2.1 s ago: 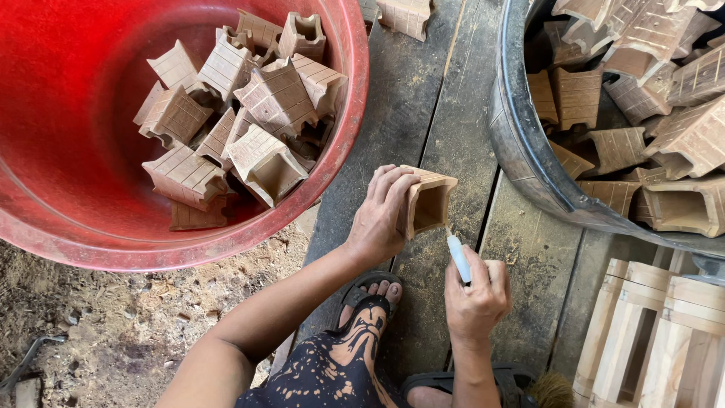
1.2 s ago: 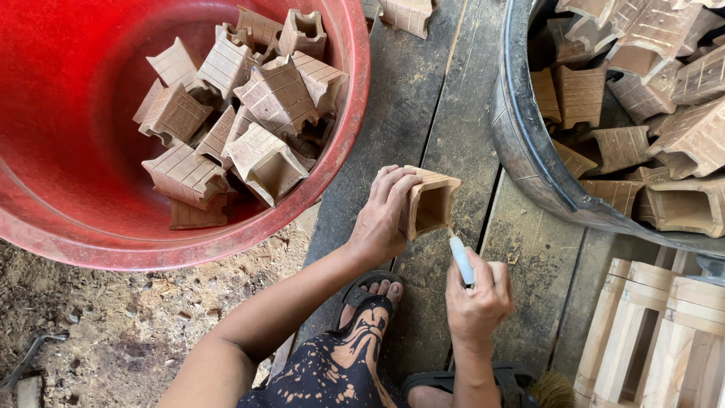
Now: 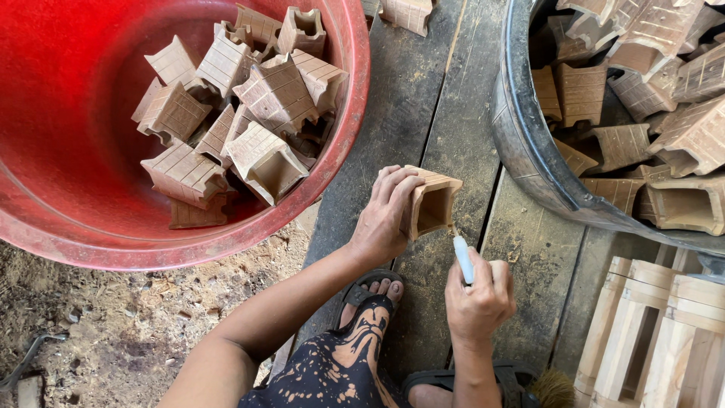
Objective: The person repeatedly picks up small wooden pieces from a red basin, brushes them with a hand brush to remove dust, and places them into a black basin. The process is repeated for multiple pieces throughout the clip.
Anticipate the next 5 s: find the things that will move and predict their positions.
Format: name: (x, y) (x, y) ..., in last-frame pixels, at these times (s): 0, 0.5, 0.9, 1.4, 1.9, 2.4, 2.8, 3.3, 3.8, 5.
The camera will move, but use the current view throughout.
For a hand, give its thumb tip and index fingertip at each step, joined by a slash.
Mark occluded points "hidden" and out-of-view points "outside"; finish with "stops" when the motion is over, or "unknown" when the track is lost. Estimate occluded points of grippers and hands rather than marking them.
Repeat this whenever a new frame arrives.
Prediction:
hollow grooved wooden piece: (431, 202) (410, 174) (173, 66) (173, 105) (204, 103) stops
small white glue bottle: (463, 257) (492, 244) (497, 267) stops
hollow grooved wooden piece: (687, 205) (687, 205) (687, 205) (687, 205) (715, 198) (675, 229) (471, 262) (426, 221) (394, 220) (385, 199)
hand brush with yellow bristles: (551, 390) (551, 390) (551, 390) (551, 390) (551, 390) (551, 390) (551, 390) (551, 390) (546, 379) (454, 228)
left hand: (416, 222)/(419, 180) (406, 218)/(380, 148) (139, 75)/(128, 66) (185, 110)/(120, 102) (267, 86)/(198, 35) (479, 283)/(492, 264) (425, 254)/(456, 255) (397, 194)/(409, 187) (395, 219)/(398, 194) (363, 188)/(389, 179)
right hand: (462, 255)/(471, 251) (484, 247)/(500, 243) (491, 271)/(509, 265) (700, 212)/outside outside (714, 231)/(719, 201) (447, 257)/(443, 250) outside outside/(530, 389) (468, 231)/(478, 249)

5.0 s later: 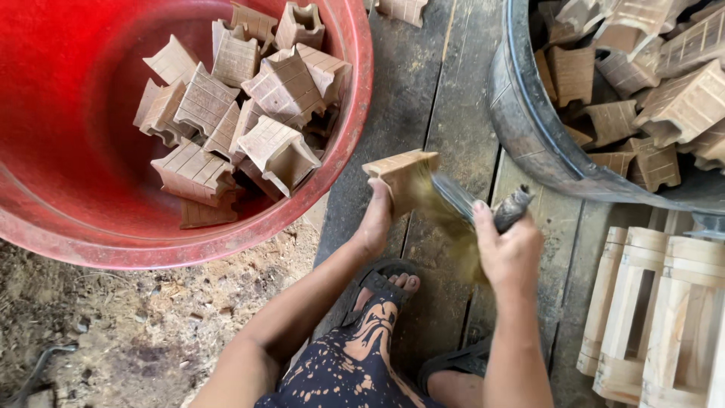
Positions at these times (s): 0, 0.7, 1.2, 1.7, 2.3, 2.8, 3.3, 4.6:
hollow grooved wooden piece: (401, 178) (407, 169) (409, 171) (420, 194) (418, 168) (418, 177) (413, 173) (419, 201)
hand brush with yellow bristles: (462, 206) (501, 189) (514, 205) (514, 218) (504, 218) (520, 214) (509, 229) (477, 223)
left hand: (376, 171)/(396, 163) (381, 174)/(396, 157) (375, 159)/(404, 159) (403, 179)/(410, 180) (403, 168)/(407, 171) (395, 174)/(403, 176) (392, 168)/(396, 169) (411, 181)/(416, 184)
right hand: (478, 206)/(488, 222) (509, 213)/(515, 227) (527, 216)/(532, 230) (520, 223)/(532, 232) (509, 235)/(513, 245) (517, 227)/(531, 237) (519, 243)/(531, 245) (522, 240)/(531, 240)

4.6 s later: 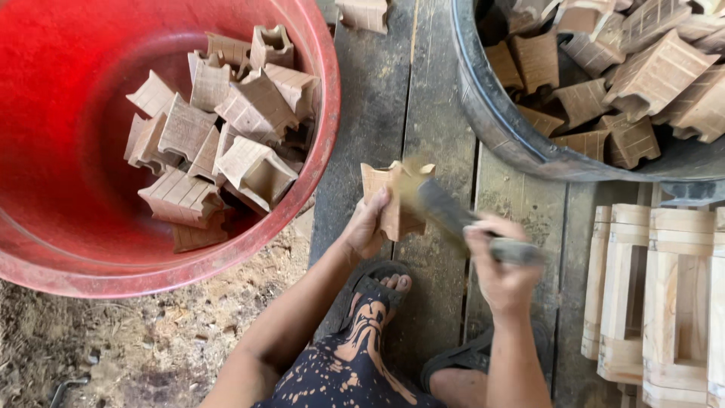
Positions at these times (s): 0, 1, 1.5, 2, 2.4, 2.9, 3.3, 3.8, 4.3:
hollow grooved wooden piece: (397, 198) (397, 199) (389, 187) (392, 200) (390, 201) (390, 197) (386, 185) (394, 196) (380, 176)
hand brush with yellow bristles: (447, 213) (503, 218) (494, 217) (515, 211) (489, 214) (461, 219) (485, 216) (546, 205) (490, 210)
left hand: (384, 180)/(393, 182) (371, 177)/(399, 183) (371, 177)/(393, 181) (374, 186)/(393, 164) (364, 179)/(387, 163) (361, 173)/(387, 155) (358, 165)/(387, 160) (374, 184)/(395, 178) (360, 171)/(386, 170)
right hand: (491, 225)/(500, 225) (529, 226)/(528, 228) (501, 226)/(503, 229) (531, 231)/(536, 234) (523, 229)/(525, 238) (499, 222)/(502, 230) (507, 228)/(506, 230) (542, 229)/(541, 236) (505, 224)/(504, 232)

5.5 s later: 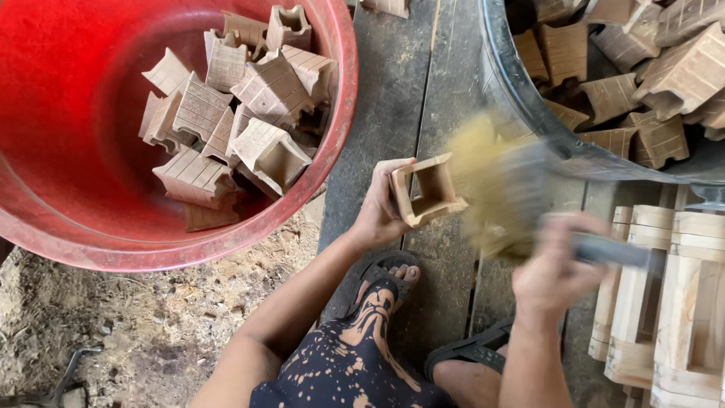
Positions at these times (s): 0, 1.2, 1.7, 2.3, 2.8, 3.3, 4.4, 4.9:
hollow grooved wooden piece: (427, 190) (392, 186) (415, 196) (409, 185) (433, 200) (422, 195) (415, 189) (411, 187)
hand brush with yellow bristles: (521, 195) (546, 235) (521, 212) (415, 300) (406, 307) (406, 307) hidden hidden
left hand: (431, 224)/(406, 167) (409, 219)/(368, 161) (422, 230)/(396, 164) (420, 211)/(383, 164) (437, 224)/(408, 176) (424, 230)/(411, 158) (419, 227)/(393, 166) (413, 220)/(390, 161)
right hand: (564, 219)/(563, 224) (605, 263)/(614, 275) (591, 242)/(592, 244) (445, 296)/(443, 266) (472, 210)/(477, 205) (458, 224)/(458, 211) (406, 324)/(405, 304) (427, 315)/(417, 300)

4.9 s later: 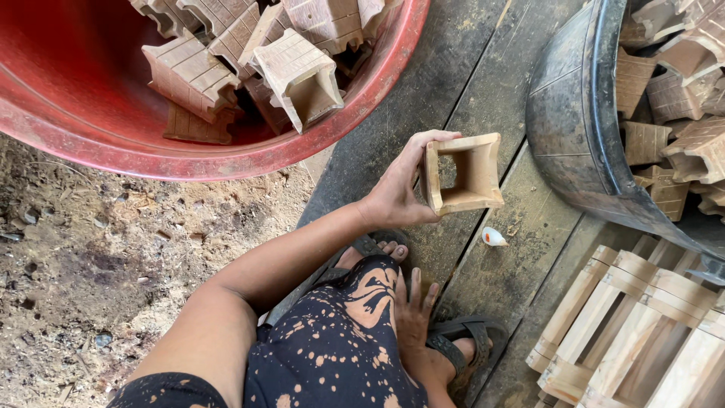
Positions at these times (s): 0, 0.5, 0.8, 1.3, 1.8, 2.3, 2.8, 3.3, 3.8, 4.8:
hollow grooved wooden piece: (463, 173) (446, 187) (447, 195) (413, 158) (412, 162) (411, 156) (446, 176) (445, 177) (444, 190) (412, 172)
hand brush with yellow bristles: hidden (549, 270) (518, 221) (403, 303) (447, 274) (485, 205) (546, 190) (537, 217) (533, 222) (529, 216)
left hand: (450, 208)/(453, 138) (439, 205)/(419, 141) (446, 221)/(437, 138) (405, 162)/(394, 154) (392, 163)/(413, 154) (401, 157)/(422, 158) (432, 202)/(439, 146) (441, 202)/(437, 143) (438, 216)/(441, 149) (394, 152)/(415, 148)
right hand: (403, 295)/(398, 278) (540, 271)/(569, 252) (499, 219)/(515, 234) (396, 310)/(398, 269) (449, 289)/(470, 275) (494, 222)/(503, 236) (563, 206)/(576, 213) (554, 248)/(585, 265) (559, 250)/(612, 244) (537, 227)/(539, 241)

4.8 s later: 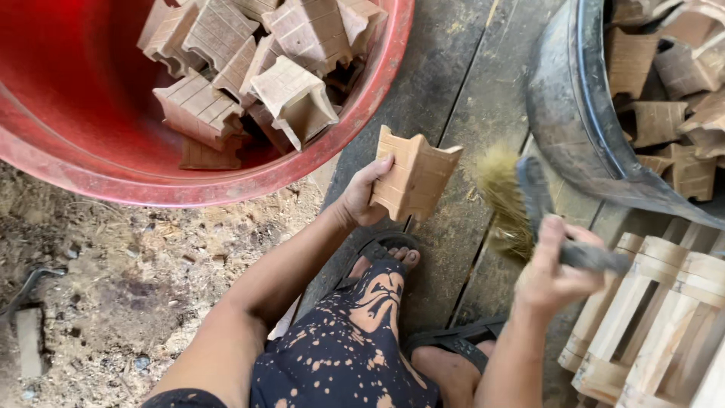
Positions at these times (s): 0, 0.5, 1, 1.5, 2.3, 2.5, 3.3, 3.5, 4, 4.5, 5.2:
hollow grooved wooden piece: (413, 175) (436, 177) (421, 173) (451, 176) (435, 143) (425, 146) outside (244, 6) stops
hand brush with yellow bristles: (530, 206) (493, 225) (551, 225) (502, 224) (569, 211) (547, 225) (517, 234) (502, 235) (489, 232) (506, 238) (635, 253)
hollow grooved wooden piece: hidden hidden hidden hidden hidden hidden hidden hidden outside outside (476, 158)
left hand: (394, 157)/(415, 151) (421, 163)/(442, 153) (409, 158)/(435, 154) (444, 151)/(444, 145) (411, 126)/(447, 132) (400, 122)/(437, 125) outside outside (691, 1)/outside outside (463, 126)/(489, 124)
right hand: (545, 218)/(548, 232) (507, 243)/(513, 244) (563, 241)/(565, 245) (512, 238)/(515, 245) (560, 245)/(565, 249) (552, 241)/(561, 247) (540, 243)/(542, 246) (529, 241)/(527, 244) (517, 241)/(511, 245) (527, 249)/(520, 250) (640, 285)/(648, 285)

